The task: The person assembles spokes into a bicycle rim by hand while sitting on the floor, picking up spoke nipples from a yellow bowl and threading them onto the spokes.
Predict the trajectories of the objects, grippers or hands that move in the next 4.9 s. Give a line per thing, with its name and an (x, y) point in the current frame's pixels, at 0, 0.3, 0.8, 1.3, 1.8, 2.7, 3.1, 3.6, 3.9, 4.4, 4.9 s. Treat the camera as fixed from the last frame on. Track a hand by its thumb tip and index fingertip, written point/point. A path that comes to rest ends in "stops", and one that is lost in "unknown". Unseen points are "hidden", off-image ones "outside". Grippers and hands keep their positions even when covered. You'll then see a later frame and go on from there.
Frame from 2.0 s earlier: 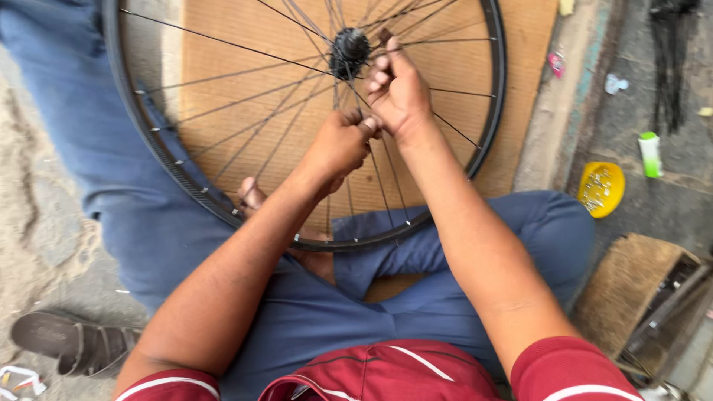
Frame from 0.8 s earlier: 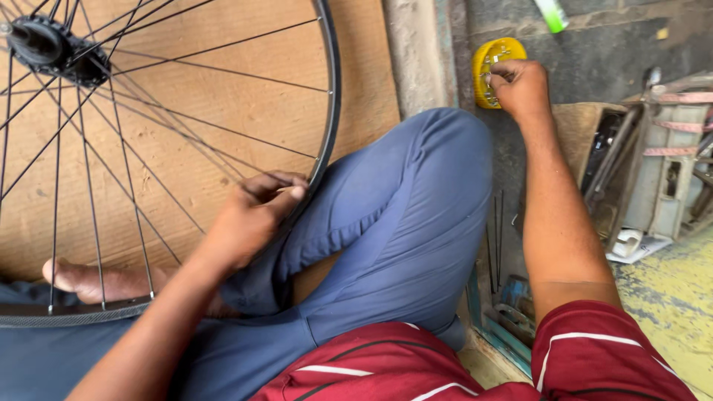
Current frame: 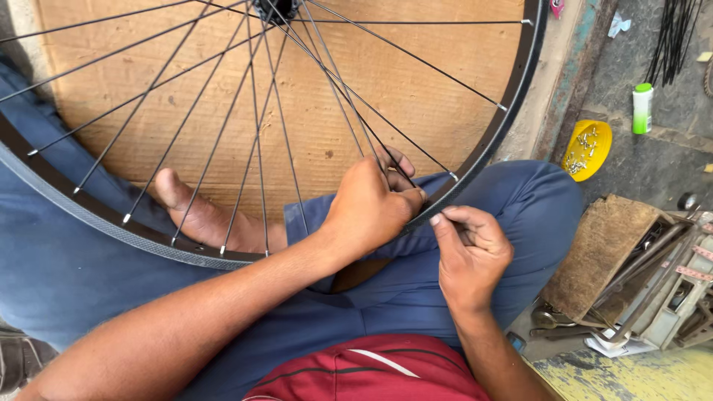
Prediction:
black spoked bicycle wheel: (274, 11) (272, 15) (270, 13) (271, 8) (272, 11) outside outside outside outside outside outside
small silver spoke nipple: hidden hidden hidden hidden hidden hidden hidden hidden hidden (427, 177) (434, 196)
left hand: (418, 195)/(403, 175) (415, 194)/(405, 179) (415, 192)/(402, 175) (407, 191)/(400, 180) (408, 189)/(402, 171) (416, 173)/(398, 153) (416, 159)/(392, 142) (415, 165)/(395, 149) (414, 174)/(394, 158) (377, 168)/(349, 160) (371, 179)/(374, 172)
right hand: (437, 218)/(447, 212) (432, 217)/(445, 218) (429, 219)/(444, 222) (426, 221)/(441, 224) (434, 216)/(449, 219) (475, 209)/(485, 197) (574, 135)/(579, 125) (582, 135)/(588, 129) (557, 170)/(553, 168) (431, 180)/(423, 177) (432, 203)/(430, 200)

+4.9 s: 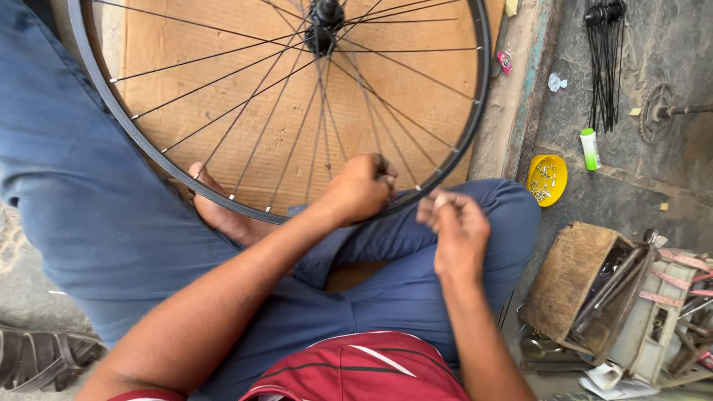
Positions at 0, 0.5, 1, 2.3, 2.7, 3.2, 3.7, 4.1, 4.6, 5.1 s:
black spoked bicycle wheel: (317, 33) (318, 43) (320, 39) (319, 45) (318, 48) (318, 47) (315, 49) (316, 45) (316, 43) (309, 40)
small silver spoke nipple: (439, 198) (415, 215) (413, 216) (411, 203) (410, 203) (413, 209) hidden hidden hidden hidden
left hand: (389, 181)/(390, 178) (402, 183)/(402, 176) (403, 182)/(401, 178) (404, 185)/(401, 178) (400, 179)/(398, 173) (400, 206)/(393, 182) (401, 219)/(396, 197) (410, 209)/(397, 196) (398, 222)/(393, 200) (393, 206)/(387, 198)
right hand: (438, 204)/(436, 202) (415, 216)/(425, 211) (413, 220)/(427, 219) (409, 210)/(410, 205) (410, 210)/(412, 205) (414, 211)/(415, 204) (405, 213)/(407, 204) (404, 214)/(406, 206) (401, 214)/(399, 210) (447, 196)/(447, 196)

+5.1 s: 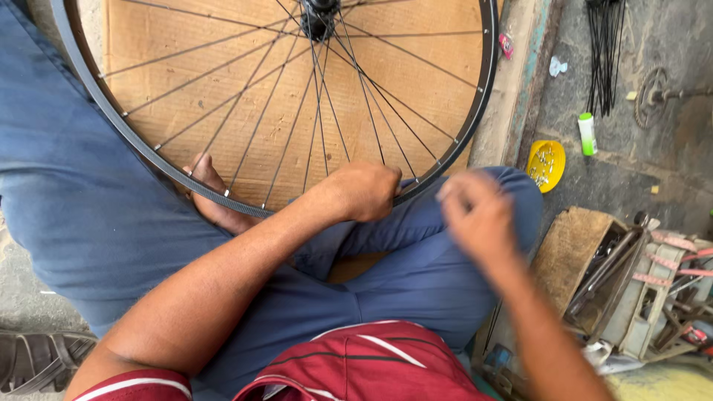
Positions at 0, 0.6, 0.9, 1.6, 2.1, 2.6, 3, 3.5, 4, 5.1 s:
black spoked bicycle wheel: (312, 22) (303, 30) (307, 33) (305, 30) (301, 26) (302, 28) (301, 28) (294, 24) (322, 31) (287, 31)
left hand: (393, 199)/(387, 190) (377, 175)/(359, 175) (366, 83)/(366, 94) (338, 74)/(347, 86) (332, 81)/(339, 71) (334, 84)/(342, 74) (337, 84)/(344, 76) (333, 84)/(339, 73) (386, 143)/(383, 142) (397, 165)/(397, 157)
right hand: (449, 189)/(449, 189) (418, 202)/(418, 189) (350, 235)/(353, 212) (366, 30)/(356, 15) (414, 33)/(404, 48) (389, 10)/(386, 25) (367, 19)/(367, 16) (480, 64)/(472, 77) (537, 221)/(535, 227) (552, 165)/(549, 160)

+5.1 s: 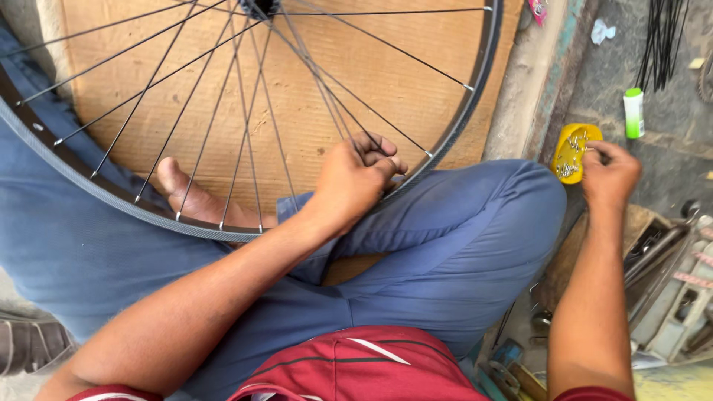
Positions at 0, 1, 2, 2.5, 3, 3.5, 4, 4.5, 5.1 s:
black spoked bicycle wheel: (254, 11) (259, 22) (261, 18) outside outside outside outside outside (252, 2)
small silver spoke nipple: hidden hidden hidden hidden hidden (590, 141) (405, 192) (424, 183) (426, 181)
left hand: (392, 163)/(392, 153) (399, 171)/(394, 161) (400, 174)/(389, 157) (388, 162)/(368, 146) (395, 157)/(372, 147) (393, 167)/(376, 153) (385, 172)/(371, 159) (397, 173)/(365, 163) (397, 172)/(367, 156)
right hand: (590, 152)/(586, 145) (418, 197)/(438, 182) (412, 194)/(435, 180) (435, 190)/(450, 179) (563, 153)/(567, 146) (590, 143)/(592, 141) (408, 196)/(404, 192) (431, 183)/(423, 179) (432, 181)/(424, 179)

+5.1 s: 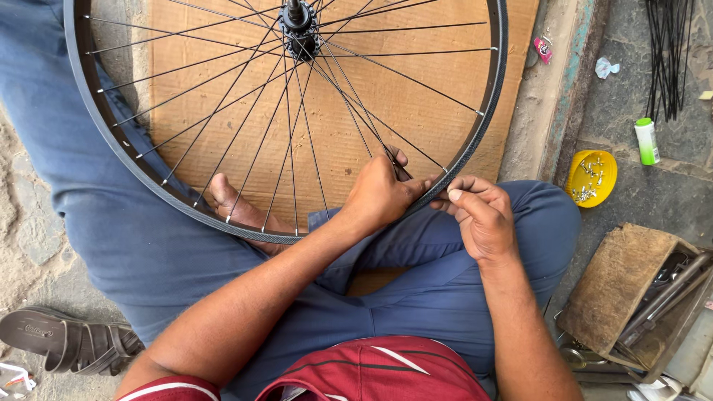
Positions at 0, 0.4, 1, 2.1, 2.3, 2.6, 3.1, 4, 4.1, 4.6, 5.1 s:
black spoked bicycle wheel: (299, 40) (299, 43) (303, 57) (311, 84) (310, 79) (310, 81) (313, 76) (309, 60) (310, 58) (310, 55) (314, 43)
small silver spoke nipple: (451, 192) (454, 189) (471, 182) (414, 216) (412, 219) (412, 219) (406, 204) hidden hidden hidden hidden
left hand: (425, 183)/(396, 169) (424, 185)/(404, 167) (385, 195)/(362, 203) (411, 181)/(402, 162) (412, 182)/(404, 165) (412, 181)/(404, 163) (404, 191)/(391, 177) (413, 200)/(399, 193) (413, 193)/(389, 198) (411, 196)/(390, 197) (401, 205)/(382, 206)
right hand: (457, 191)/(450, 189) (459, 189)/(452, 186) (477, 182)/(472, 179) (414, 219)/(425, 217) (411, 219)/(421, 218) (412, 220)/(421, 220) (409, 212)/(407, 211) (404, 215)/(404, 207) (404, 214)/(405, 207) (403, 215)/(402, 205) (472, 166)/(457, 144)

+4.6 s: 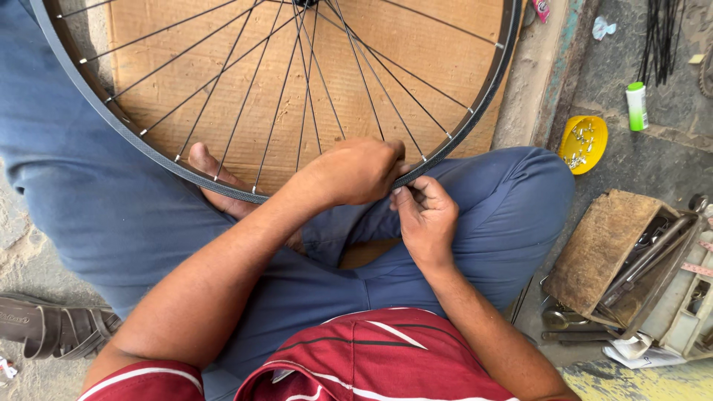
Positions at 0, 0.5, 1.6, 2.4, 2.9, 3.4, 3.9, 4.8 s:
black spoked bicycle wheel: (299, 9) outside outside outside outside outside (279, 17) (276, 8)
yellow bowl of spoke nipples: (583, 144) (583, 144) (583, 144) (583, 144) (583, 144) (588, 138) (581, 153) (526, 93)
left hand: (407, 167)/(385, 169) (397, 177)/(376, 178) (335, 56)/(344, 59) (374, 87)/(377, 84) (386, 121)/(392, 121) (407, 140)/(406, 139) (404, 151)/(399, 138) (402, 149)/(394, 136)
right hand: (398, 187)/(397, 177) (469, 136)/(455, 112) (349, 51)/(338, 44) (390, 270)/(393, 265) (585, 152)/(588, 146) (562, 157)/(569, 155) (587, 170)/(592, 163) (521, 100)/(525, 83)

